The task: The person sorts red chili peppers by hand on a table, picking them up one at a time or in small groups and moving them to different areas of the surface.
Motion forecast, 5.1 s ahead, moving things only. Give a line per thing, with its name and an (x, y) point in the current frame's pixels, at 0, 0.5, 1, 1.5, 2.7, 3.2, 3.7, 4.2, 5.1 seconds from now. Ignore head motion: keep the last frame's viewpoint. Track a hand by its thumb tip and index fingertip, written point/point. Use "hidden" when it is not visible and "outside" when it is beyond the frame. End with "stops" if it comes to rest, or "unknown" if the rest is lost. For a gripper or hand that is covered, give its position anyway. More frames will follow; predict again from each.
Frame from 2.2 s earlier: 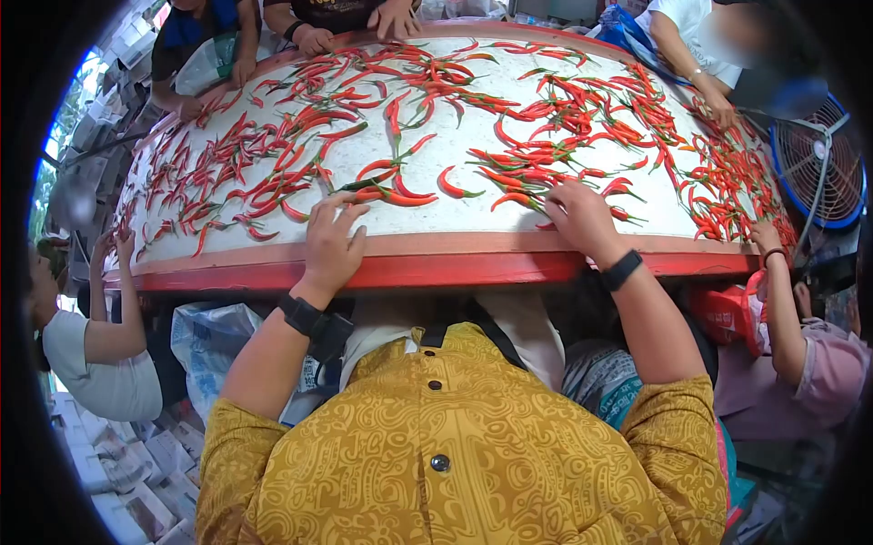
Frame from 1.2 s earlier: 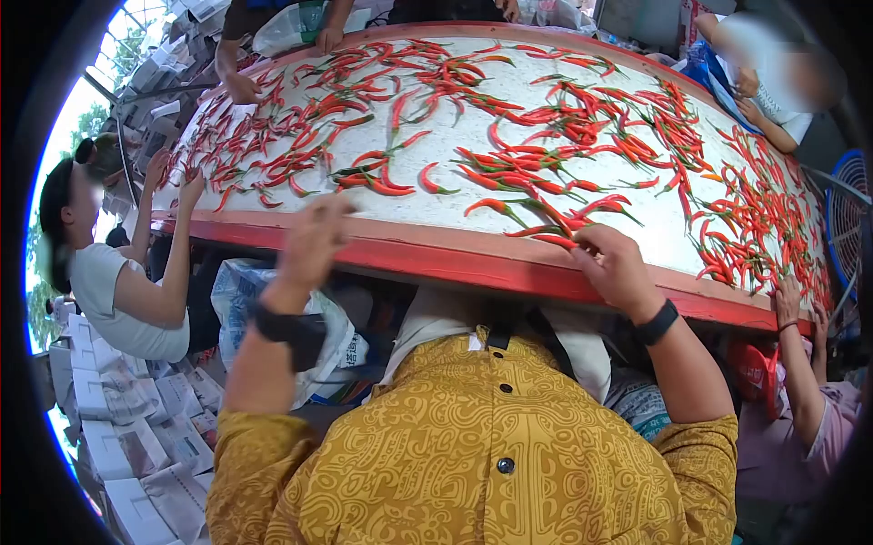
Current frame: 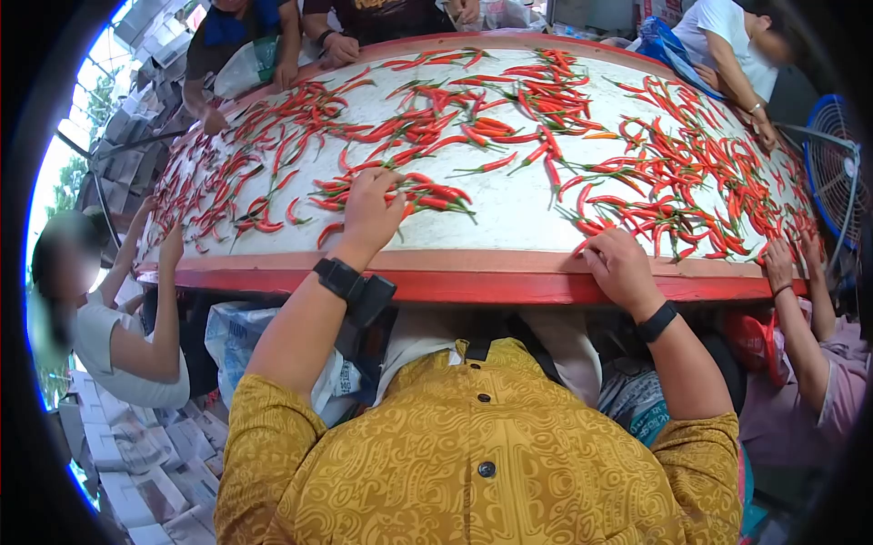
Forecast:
orange chili pepper: (599, 136) (599, 136) (599, 136) (607, 134) (640, 113) (686, 238) (661, 206) (725, 192) (745, 172)
left hand: (404, 198)/(403, 179) (549, 270)/(548, 255) (601, 240)/(600, 227) (601, 140)/(598, 135) (656, 123)/(646, 117) (695, 245)/(686, 239) (671, 220)/(657, 202) (732, 196)/(725, 181) (750, 178)/(743, 171)
right hand: (592, 254)/(592, 249) (640, 260)/(641, 256) (695, 264)/(700, 264) (730, 263)/(732, 251) (777, 265)/(779, 261) (772, 261)/(770, 244) (772, 266)/(769, 246) (788, 271)/(786, 255) (807, 276)/(807, 266)

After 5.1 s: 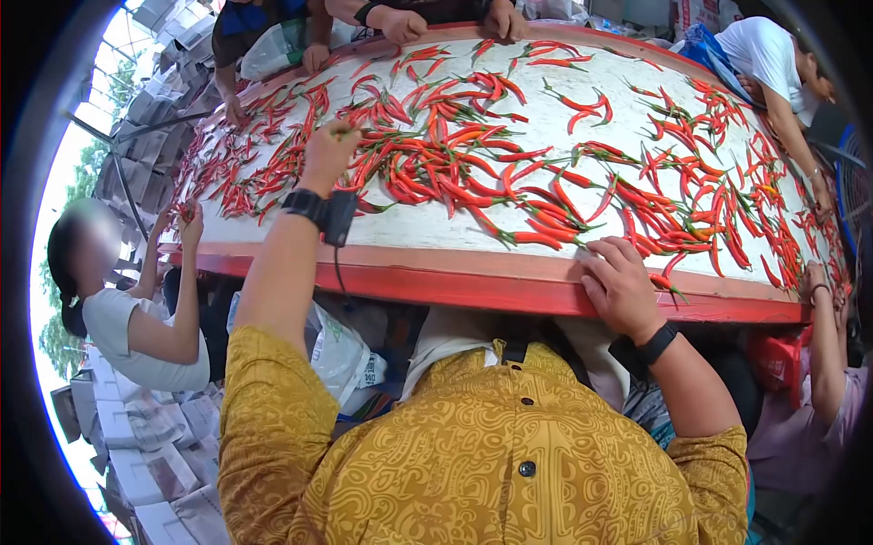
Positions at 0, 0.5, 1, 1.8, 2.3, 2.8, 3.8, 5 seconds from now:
small red chili pepper: hidden hidden hidden (523, 117) (528, 319) hidden hidden hidden
left hand: (354, 133)/(348, 128) (299, 351)/(293, 350) (505, 174)/(499, 160) (516, 127)/(511, 120) (537, 336)/(532, 339) (653, 331)/(643, 315) (756, 262)/(755, 248) (816, 294)/(816, 283)
right hand: (589, 279)/(587, 257) (650, 287)/(652, 272) (703, 282)/(704, 273) (748, 290)/(750, 279) (774, 295)/(776, 287) (797, 288)/(800, 277) (808, 311)/(804, 297) (836, 293)/(835, 291)

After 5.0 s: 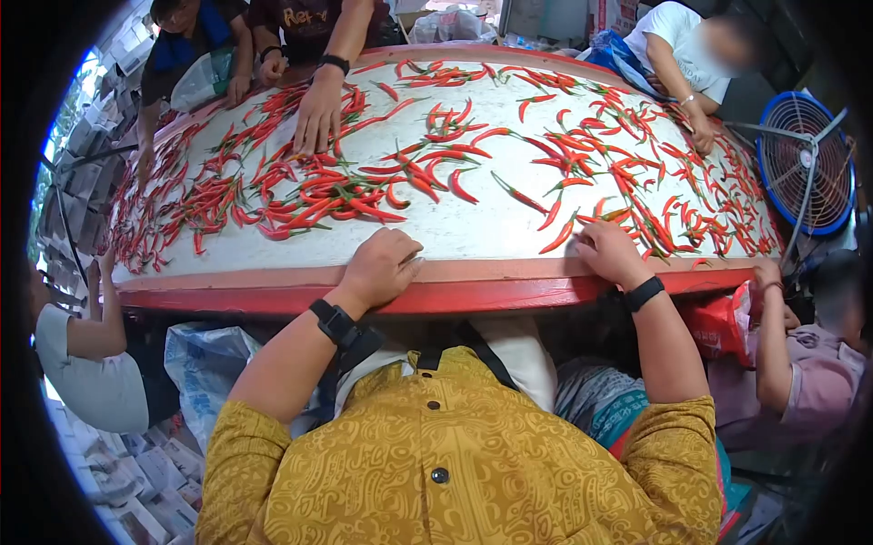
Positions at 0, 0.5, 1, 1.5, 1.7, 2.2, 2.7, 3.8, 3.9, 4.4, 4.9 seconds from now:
small dark chili pepper: hidden hidden hidden (487, 192) (593, 246) (654, 266) (670, 248) hidden hidden hidden hidden
left hand: (414, 267)/(416, 249) (477, 256)/(481, 239) (496, 231)/(501, 217) (487, 191)/(488, 180) (597, 242)/(594, 235) (659, 274)/(653, 269) (678, 250)/(669, 251) (597, 356)/(584, 364) (599, 391)/(585, 395) (685, 246)/(676, 240) (727, 253)/(722, 241)
right hand: (579, 254)/(585, 252) (630, 214)/(629, 200) (632, 265)/(626, 259) (668, 267)/(663, 263) (682, 243)/(677, 231) (705, 254)/(703, 248) (675, 190)/(668, 186) (738, 266)/(734, 259) (737, 263)/(733, 253) (756, 272)/(753, 264) (758, 250)/(758, 240)

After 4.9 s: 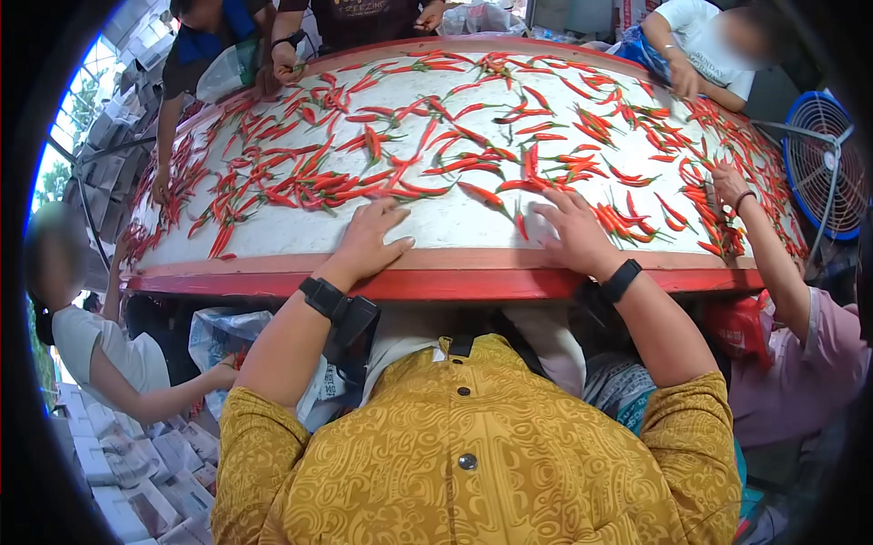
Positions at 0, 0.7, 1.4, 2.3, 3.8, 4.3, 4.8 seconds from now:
left hand: (407, 243)/(404, 223) (527, 182)/(523, 170) (509, 92)/(503, 85) (512, 292)/(494, 289) (748, 263)/(748, 256) (755, 191)/(752, 185) (732, 179)/(729, 170)
right hand: (543, 231)/(542, 212) (629, 256)/(630, 246) (680, 262)/(680, 257) (732, 255)/(729, 241) (782, 250)/(780, 249) (779, 260)/(780, 250) (786, 259)/(787, 247)

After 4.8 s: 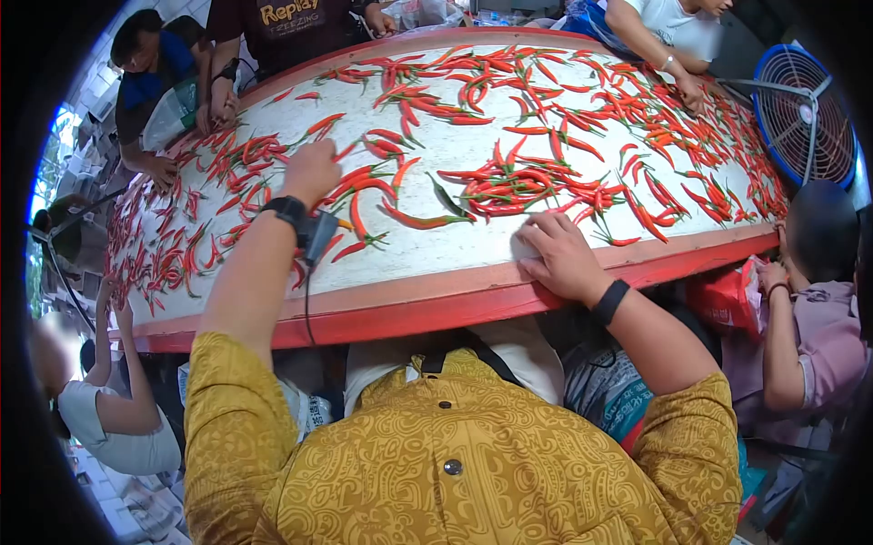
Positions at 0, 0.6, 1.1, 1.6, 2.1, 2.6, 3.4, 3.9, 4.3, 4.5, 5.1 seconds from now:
red chili with green stem: (344, 151) (449, 279) (563, 260) (608, 262) (654, 251) (686, 247) (720, 241) (738, 238) (746, 232) (751, 230) (769, 202)
left hand: (333, 166)/(328, 156) (468, 274)/(453, 282) (572, 253)/(569, 248) (610, 256)/(612, 248) (657, 240)/(658, 236) (689, 236)/(685, 234) (721, 231)/(720, 230) (740, 228)/(738, 227) (745, 226)/(745, 225) (750, 224)/(750, 224) (772, 200)/(770, 205)
right hand: (530, 257)/(527, 230) (613, 230)/(610, 216) (667, 226)/(667, 218) (697, 206)/(697, 202) (721, 220)/(720, 217) (738, 219)/(734, 216) (755, 217)/(754, 210) (772, 212)/(770, 209) (762, 203)/(757, 202) (758, 196)/(755, 195) (776, 211)/(774, 209)

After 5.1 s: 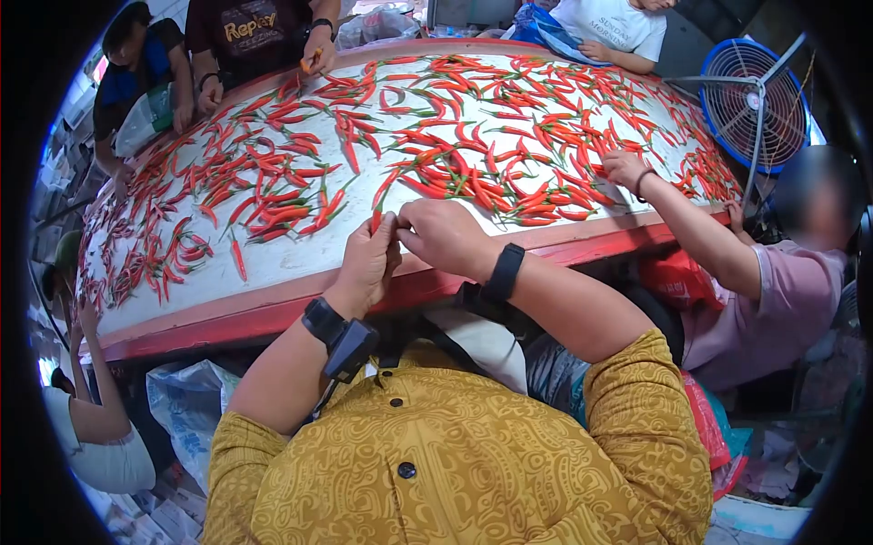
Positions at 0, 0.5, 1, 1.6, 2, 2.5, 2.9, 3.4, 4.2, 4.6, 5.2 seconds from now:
red chili with green stem: (377, 221) (408, 223) (447, 200) (275, 353) hidden hidden hidden hidden hidden hidden hidden
slender red chili pepper: hidden hidden hidden hidden hidden hidden hidden (394, 140) (560, 322) hidden hidden
left hand: (391, 213)/(398, 223) (412, 229)/(408, 222) (460, 198)/(463, 201) (286, 348)/(281, 353) (327, 393)/(316, 396) (400, 134)/(388, 133) (347, 128)/(337, 126) (396, 148)/(391, 139) (559, 306)/(545, 316) (675, 232)/(667, 228) (694, 192)/(687, 188)
right hand: (400, 235)/(411, 229) (553, 149)/(556, 153) (560, 150)/(550, 145) (610, 226)/(601, 221) (623, 196)/(613, 179) (653, 213)/(651, 201) (665, 215)/(660, 203) (681, 214)/(677, 203) (705, 211)/(703, 204) (712, 201)/(708, 190) (726, 202)/(723, 197)

